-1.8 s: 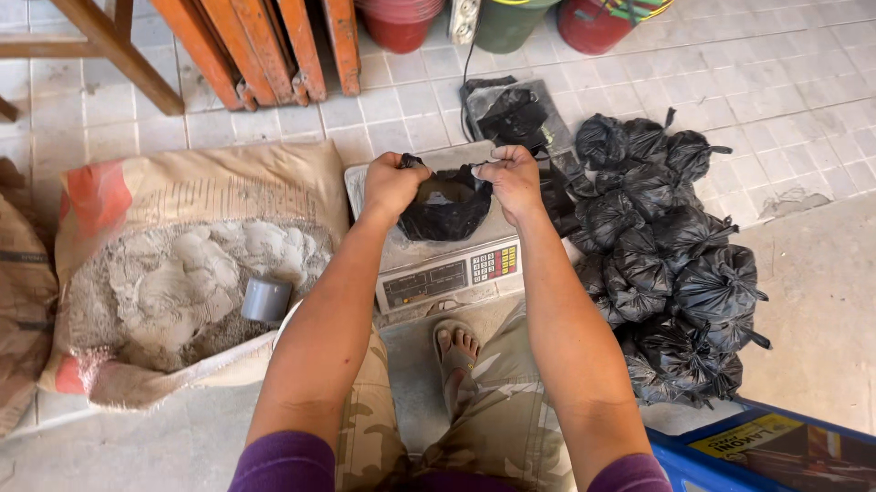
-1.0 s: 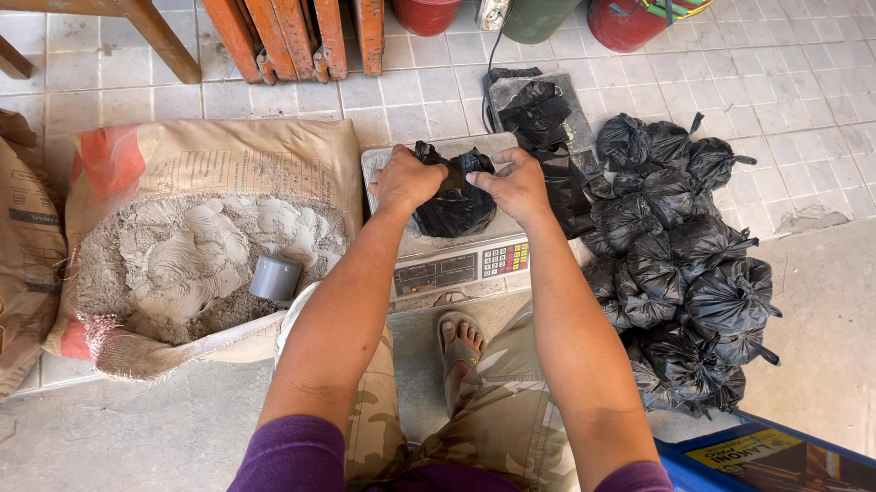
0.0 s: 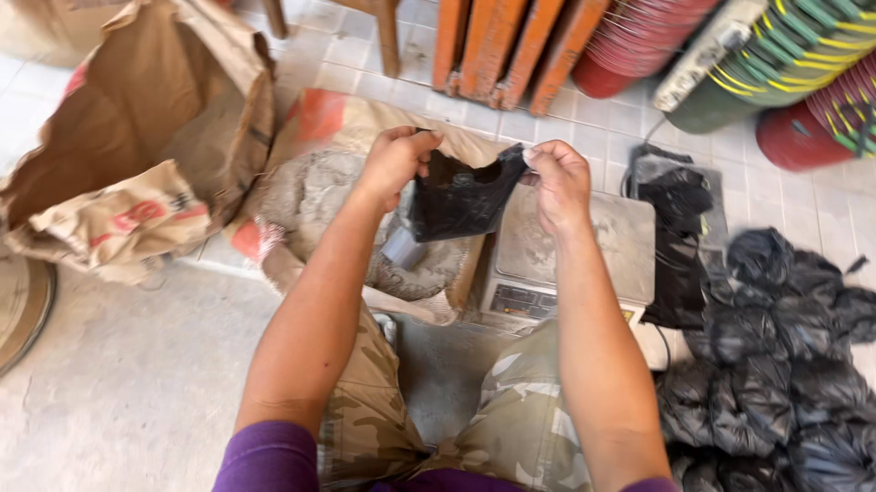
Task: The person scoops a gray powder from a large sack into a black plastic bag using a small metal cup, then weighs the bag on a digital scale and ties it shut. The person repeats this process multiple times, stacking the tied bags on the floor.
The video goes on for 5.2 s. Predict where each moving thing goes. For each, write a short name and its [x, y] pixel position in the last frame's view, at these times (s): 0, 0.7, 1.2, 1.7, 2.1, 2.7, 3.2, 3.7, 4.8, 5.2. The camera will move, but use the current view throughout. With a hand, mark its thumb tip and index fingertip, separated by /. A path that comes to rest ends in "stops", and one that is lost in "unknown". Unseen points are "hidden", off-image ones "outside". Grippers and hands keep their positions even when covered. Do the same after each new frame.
black plastic bag: [461, 200] [329, 221] [333, 219] [323, 229] [315, 229] [327, 229] [346, 223] [348, 209] [610, 244] [598, 247]
small gray cup: [404, 247] [386, 247] [397, 201] [353, 197] [360, 200] [362, 204] [402, 273] [399, 264] stops
left hand: [436, 136]/[431, 145] [314, 196]/[312, 188] [314, 197]/[318, 190] [304, 209]/[318, 213] [311, 217]/[319, 221] [303, 206]/[315, 195] [305, 190]/[317, 187] [312, 186]/[319, 181] [607, 195]/[604, 190] [602, 223]/[584, 211]
right hand: [526, 153]/[529, 153] [368, 271]/[391, 247] [384, 228]/[371, 208] [333, 216]/[349, 183] [343, 222]/[357, 190] [362, 192]/[370, 184] [392, 261]/[405, 246] [376, 185]/[381, 194] [672, 219]/[663, 228] [632, 233]/[645, 231]

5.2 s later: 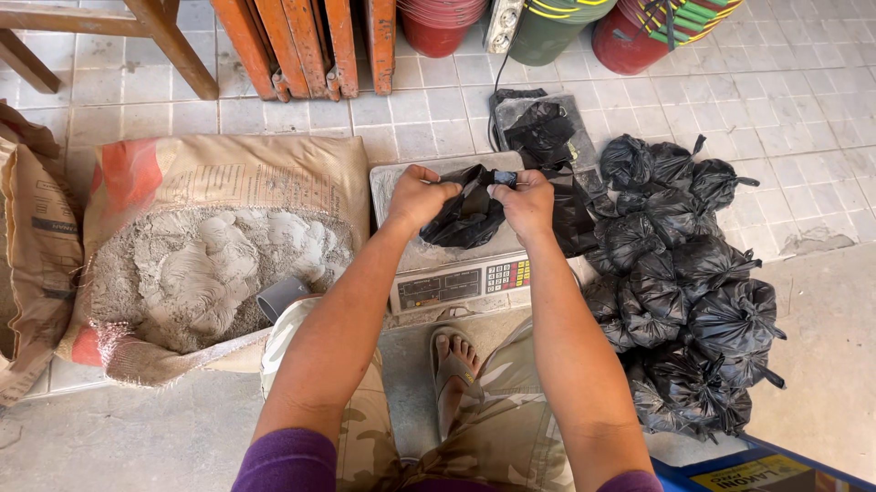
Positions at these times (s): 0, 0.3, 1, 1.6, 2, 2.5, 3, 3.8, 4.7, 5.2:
black plastic bag: [464, 213] [469, 214] [470, 215] [439, 202] [227, 244] [130, 316] [130, 320] [129, 341] [137, 339] [146, 314]
small gray cup: [282, 298] [282, 298] [282, 298] [282, 298] [282, 298] [282, 298] [256, 277] [144, 289] [175, 285] [202, 251]
left hand: [457, 189]/[438, 181] [472, 190]/[451, 177] [475, 186]/[471, 186] [411, 154]/[409, 167] [137, 203]/[145, 219] [66, 299]/[76, 300] [79, 281]/[94, 268] [75, 299]/[105, 303] [108, 333]/[127, 308] [111, 321]/[124, 299]
right hand: [490, 187]/[503, 181] [489, 189]/[511, 176] [498, 194]/[499, 195] [481, 173]/[478, 174] [282, 174]/[284, 177] [242, 303]/[262, 262] [257, 301]/[231, 267] [112, 299]/[138, 272] [148, 325]/[167, 273] [183, 258]/[210, 219]

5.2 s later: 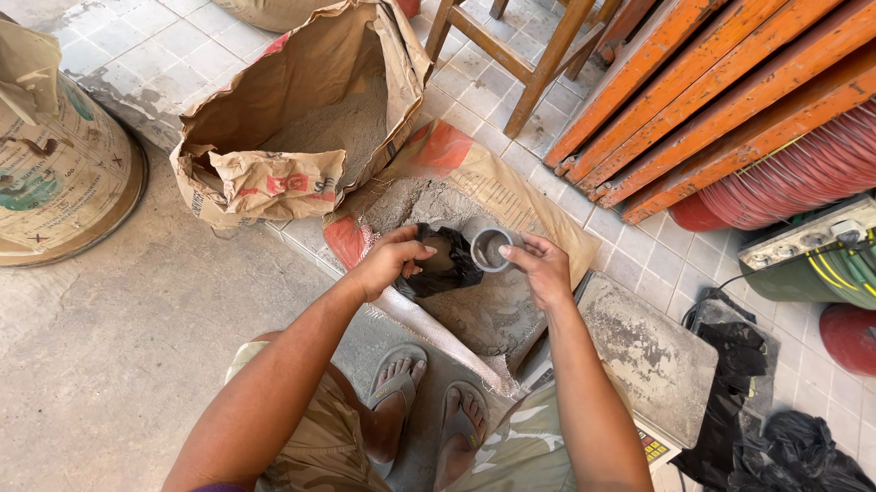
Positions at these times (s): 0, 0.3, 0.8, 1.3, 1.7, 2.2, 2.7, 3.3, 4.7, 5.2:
black plastic bag: [442, 262] [424, 270] [427, 267] [432, 263] [432, 262] [459, 259] [657, 335] [691, 382] [685, 384] [683, 384]
small gray cup: [493, 249] [451, 239] [454, 236] [483, 294] [476, 308] stops
left hand: [430, 252]/[433, 240] [426, 236]/[428, 228] [420, 235]/[423, 229] [423, 226]/[421, 221] [424, 230]/[422, 223] [446, 216]/[448, 207] [668, 279]/[663, 272] [694, 350]/[680, 331] [712, 364]/[696, 351] [701, 344]/[711, 347]
right hand: [499, 250]/[520, 235] [438, 262]/[472, 222] [448, 248]/[481, 226] [490, 284]/[493, 282] [459, 267]/[464, 273] [516, 216]/[515, 226] [725, 330]/[731, 331] [729, 388]/[735, 386] [715, 384]/[713, 386] [730, 379]/[746, 371]

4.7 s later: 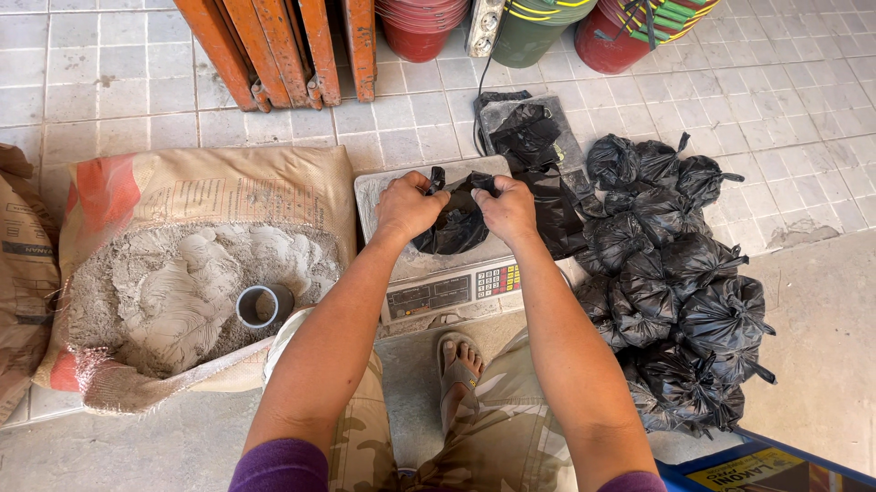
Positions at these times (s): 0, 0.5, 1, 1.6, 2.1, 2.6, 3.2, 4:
black plastic bag: [453, 221] [453, 222] [449, 232] [451, 231] [445, 228] [445, 227] [451, 242] [444, 241]
left hand: [443, 195]/[431, 191] [440, 177]/[449, 172] [462, 189]/[467, 182] [449, 204]/[454, 198] [455, 180]/[457, 184] [404, 194]/[406, 202] [468, 201]/[469, 203] [451, 205]/[457, 204]
right hand: [481, 196]/[482, 198] [478, 187]/[482, 171] [452, 209]/[452, 190] [458, 212]/[457, 205] [458, 191]/[460, 191] [484, 237]/[493, 242] [449, 213]/[452, 205] [463, 214]/[465, 207]

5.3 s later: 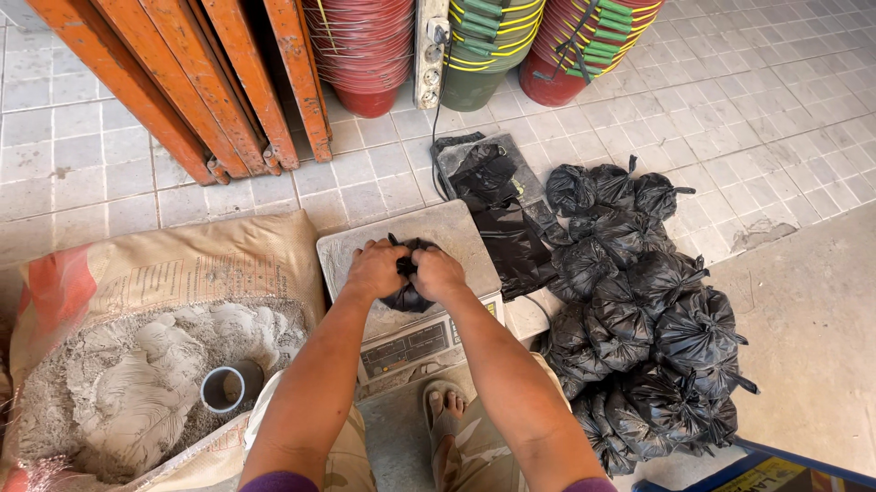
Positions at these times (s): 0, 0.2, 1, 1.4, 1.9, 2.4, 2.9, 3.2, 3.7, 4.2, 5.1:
black plastic bag: [408, 280] [404, 282] [552, 312] [650, 385] [636, 411] [652, 402] [653, 396] [652, 396] [651, 395] [652, 395] [651, 383]
left hand: [403, 277]/[411, 255] [402, 263]/[407, 262] [591, 299]/[597, 297] [717, 373]/[715, 372] [694, 400]/[693, 394] [695, 426]/[700, 394] [696, 416]/[702, 389] [691, 416]/[697, 389] [692, 416]/[695, 389] [695, 412]/[692, 383] [694, 397]/[695, 364]
right hand: [411, 279]/[415, 265] [406, 268]/[413, 263] [598, 311]/[608, 304] [716, 386]/[723, 381] [705, 413]/[704, 406] [688, 420]/[713, 408] [688, 416]/[707, 403] [691, 418]/[710, 406] [689, 418]/[705, 405] [693, 411]/[719, 404] [715, 382]/[733, 380]

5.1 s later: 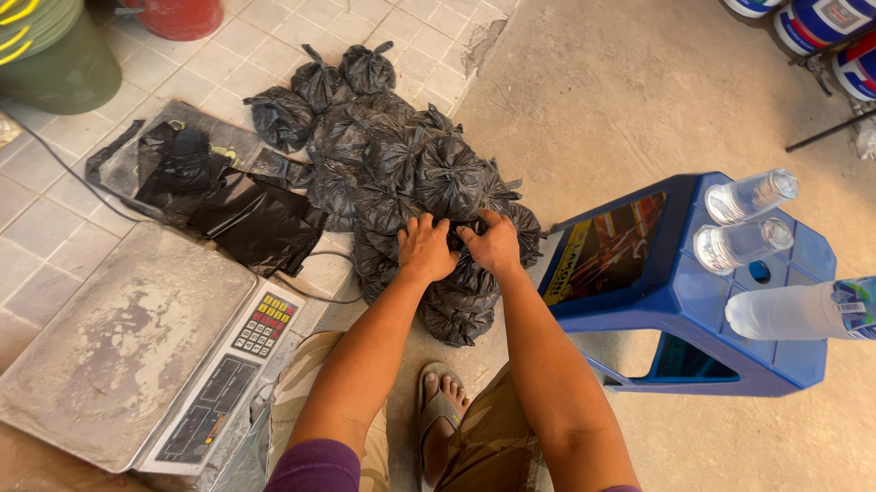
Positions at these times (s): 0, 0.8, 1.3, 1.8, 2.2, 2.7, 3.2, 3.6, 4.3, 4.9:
black plastic bag: [458, 246] [407, 228] [407, 228] [407, 228] [407, 228] [407, 228] [407, 228] [407, 228] hidden hidden
black plastic bag: [260, 221] [260, 221] [260, 221] [260, 221] [254, 210] [204, 208] [160, 252] outside outside outside
left hand: [456, 254]/[445, 223] [257, 274]/[233, 242] [199, 280]/[178, 257] [220, 241]/[207, 226] [213, 242]/[199, 226] [189, 212]/[120, 201] [86, 272]/[82, 263] outside outside outside
right hand: [463, 229]/[481, 212] [266, 245]/[283, 209] [230, 256]/[232, 233] [279, 271]/[261, 246] [269, 249]/[278, 248] [245, 179]/[239, 182] [213, 192]/[217, 209] outside outside outside

